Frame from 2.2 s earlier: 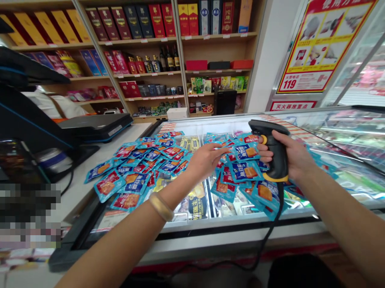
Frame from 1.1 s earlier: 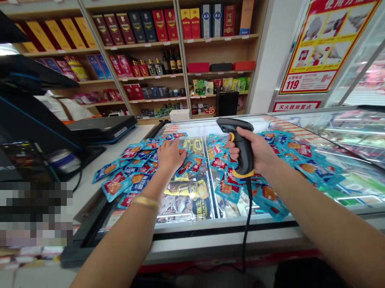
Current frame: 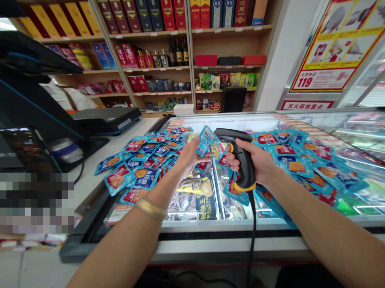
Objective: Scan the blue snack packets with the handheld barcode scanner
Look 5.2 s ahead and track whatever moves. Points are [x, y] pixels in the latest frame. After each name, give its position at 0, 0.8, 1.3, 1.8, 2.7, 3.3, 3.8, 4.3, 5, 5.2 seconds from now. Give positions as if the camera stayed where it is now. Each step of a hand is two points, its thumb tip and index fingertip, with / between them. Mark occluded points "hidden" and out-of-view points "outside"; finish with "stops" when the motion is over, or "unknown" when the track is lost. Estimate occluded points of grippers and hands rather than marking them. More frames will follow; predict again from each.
black and yellow barcode scanner: [242, 157] [296, 145] [321, 161] [266, 142] [241, 156] [241, 157] [241, 159] [252, 150] [326, 160] [326, 154]
blue snack packet: [206, 141] [233, 139] hidden hidden hidden hidden hidden hidden hidden hidden
blue snack packet: hidden hidden hidden [195, 142] [188, 147] [196, 138] [206, 143] [209, 141] hidden hidden
left hand: [199, 136]/[208, 142] [233, 146]/[234, 135] [268, 172]/[271, 158] [200, 146]/[196, 136] [189, 146]/[185, 153] [194, 137]/[196, 143] [204, 142]/[204, 149] [208, 143]/[210, 138] [271, 164]/[272, 152] [255, 157]/[255, 141]
right hand: [232, 140]/[233, 151] [288, 126]/[282, 134] [312, 142]/[307, 149] [260, 125]/[255, 132] [233, 141]/[231, 150] [233, 142]/[230, 151] [231, 143]/[230, 154] [246, 131]/[241, 141] [323, 144]/[314, 149] [322, 138]/[311, 144]

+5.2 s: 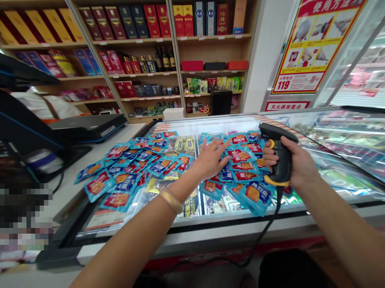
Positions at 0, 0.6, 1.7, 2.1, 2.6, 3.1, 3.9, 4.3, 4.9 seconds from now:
black and yellow barcode scanner: [280, 152] [211, 147] [209, 160] [209, 162] [250, 144] [276, 150] [200, 159] [205, 162] [204, 164]
blue snack packet: hidden hidden [173, 149] [174, 149] [206, 144] hidden hidden hidden hidden
blue snack packet: hidden hidden hidden hidden hidden [181, 162] [174, 167] [173, 163] [166, 151]
left hand: [229, 158]/[230, 143] [177, 165]/[168, 153] [170, 137]/[178, 142] [172, 138]/[179, 143] [210, 148]/[208, 140] [247, 159]/[245, 150] [181, 176]/[178, 157] [179, 168]/[176, 153] [163, 142]/[171, 147]
right hand: [277, 138]/[270, 144] [204, 133]/[201, 141] [201, 146]/[199, 154] [200, 147]/[198, 156] [246, 129]/[241, 135] [272, 136]/[267, 141] [192, 145]/[191, 151] [198, 150]/[197, 153] [196, 150]/[196, 155]

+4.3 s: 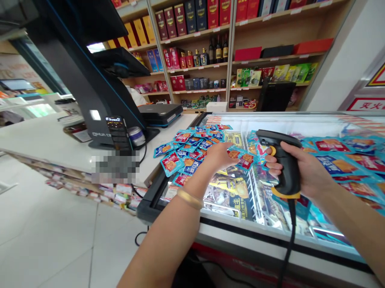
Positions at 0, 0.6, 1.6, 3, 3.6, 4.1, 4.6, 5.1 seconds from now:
black and yellow barcode scanner: [286, 162] [285, 163] outside [360, 151] [297, 168] [289, 185] [283, 191] [282, 191]
blue snack packet: [233, 154] [234, 140] [277, 145] hidden hidden hidden hidden hidden
blue snack packet: [246, 161] [246, 161] hidden [240, 155] [228, 145] [232, 152] [236, 162] [235, 162]
left hand: [239, 161]/[235, 145] [229, 131]/[236, 137] [284, 150]/[279, 139] [247, 156]/[239, 145] [229, 146]/[230, 146] unknown
right hand: [277, 146]/[273, 149] [275, 145]/[273, 151] outside/[368, 140] [357, 131]/[340, 138] [295, 153]/[282, 160] [284, 167]/[276, 174] [272, 171]/[267, 178] [270, 171]/[266, 180]

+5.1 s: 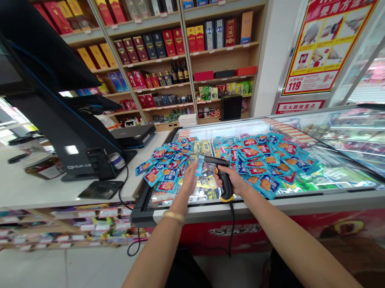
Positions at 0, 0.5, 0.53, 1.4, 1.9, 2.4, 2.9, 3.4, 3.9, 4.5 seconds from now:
black and yellow barcode scanner: [224, 176] [273, 158] [277, 158] [249, 169] [225, 178] [224, 179] [225, 178] [226, 178] [226, 178] [225, 181]
blue snack packet: [199, 166] [234, 150] [239, 149] hidden hidden hidden hidden hidden hidden hidden
blue snack packet: hidden hidden hidden hidden hidden [179, 175] [196, 171] [206, 172] [203, 169] [203, 169]
left hand: [198, 161]/[202, 162] [239, 152]/[236, 144] [243, 152]/[241, 143] [192, 165]/[181, 153] [168, 169]/[156, 163] [184, 181]/[173, 166] [201, 178]/[190, 162] [204, 180]/[192, 163] [189, 170]/[190, 165] [187, 166]/[189, 169]
right hand: [216, 166]/[216, 172] [270, 149]/[265, 152] [274, 148]/[270, 152] [246, 159]/[244, 163] [220, 168]/[218, 172] [219, 169]/[218, 173] [220, 168]/[218, 172] [221, 167]/[220, 172] [221, 168]/[220, 172] [219, 171]/[217, 175]

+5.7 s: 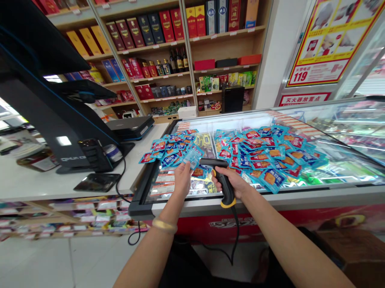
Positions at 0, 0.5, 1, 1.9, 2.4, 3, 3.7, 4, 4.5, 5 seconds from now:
black and yellow barcode scanner: [224, 180] [270, 164] [287, 163] [234, 177] [234, 178] [233, 179] [251, 171] [278, 163] [278, 164] [235, 176]
blue snack packet: [192, 158] [235, 146] hidden hidden hidden hidden hidden hidden hidden hidden
blue snack packet: [199, 173] [199, 173] [199, 173] [199, 163] [200, 155] [199, 166] [214, 151] [245, 141] hidden hidden
left hand: [191, 160]/[191, 164] [231, 148]/[237, 140] [252, 152]/[247, 136] [202, 163]/[202, 158] [193, 158]/[191, 165] [202, 164]/[197, 165] [211, 154]/[210, 152] [238, 144]/[243, 140] [237, 151]/[236, 139] [194, 174]/[197, 158]
right hand: [214, 167]/[213, 174] [267, 153]/[262, 157] [285, 152]/[280, 156] [228, 165]/[227, 170] [228, 166]/[226, 171] [227, 166]/[226, 172] [248, 160]/[244, 165] [276, 153]/[271, 157] [277, 153]/[271, 157] [231, 165]/[228, 170]

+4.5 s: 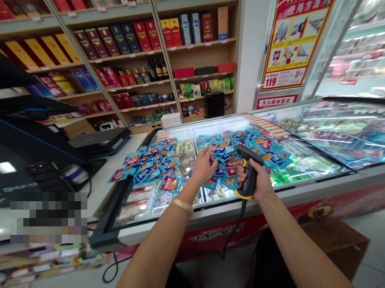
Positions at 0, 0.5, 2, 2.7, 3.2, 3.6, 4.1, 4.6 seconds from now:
black and yellow barcode scanner: [250, 170] [210, 188] [208, 193] [204, 197] [210, 191] [245, 170] [244, 171] [204, 182]
blue snack packet: [169, 184] [172, 183] [167, 182] [168, 182] [174, 173] [210, 153] hidden hidden
left hand: [215, 159]/[214, 146] [173, 188]/[176, 170] [171, 183]/[170, 175] [164, 179]/[173, 184] [172, 177]/[177, 172] [215, 157]/[211, 148] [207, 160]/[201, 149] [175, 170]/[171, 160]
right hand: [247, 160]/[244, 163] [205, 176]/[204, 181] [199, 181]/[198, 188] [195, 187]/[196, 192] [203, 179]/[203, 185] [241, 159]/[238, 164] [240, 159]/[237, 164] [199, 170]/[198, 175]

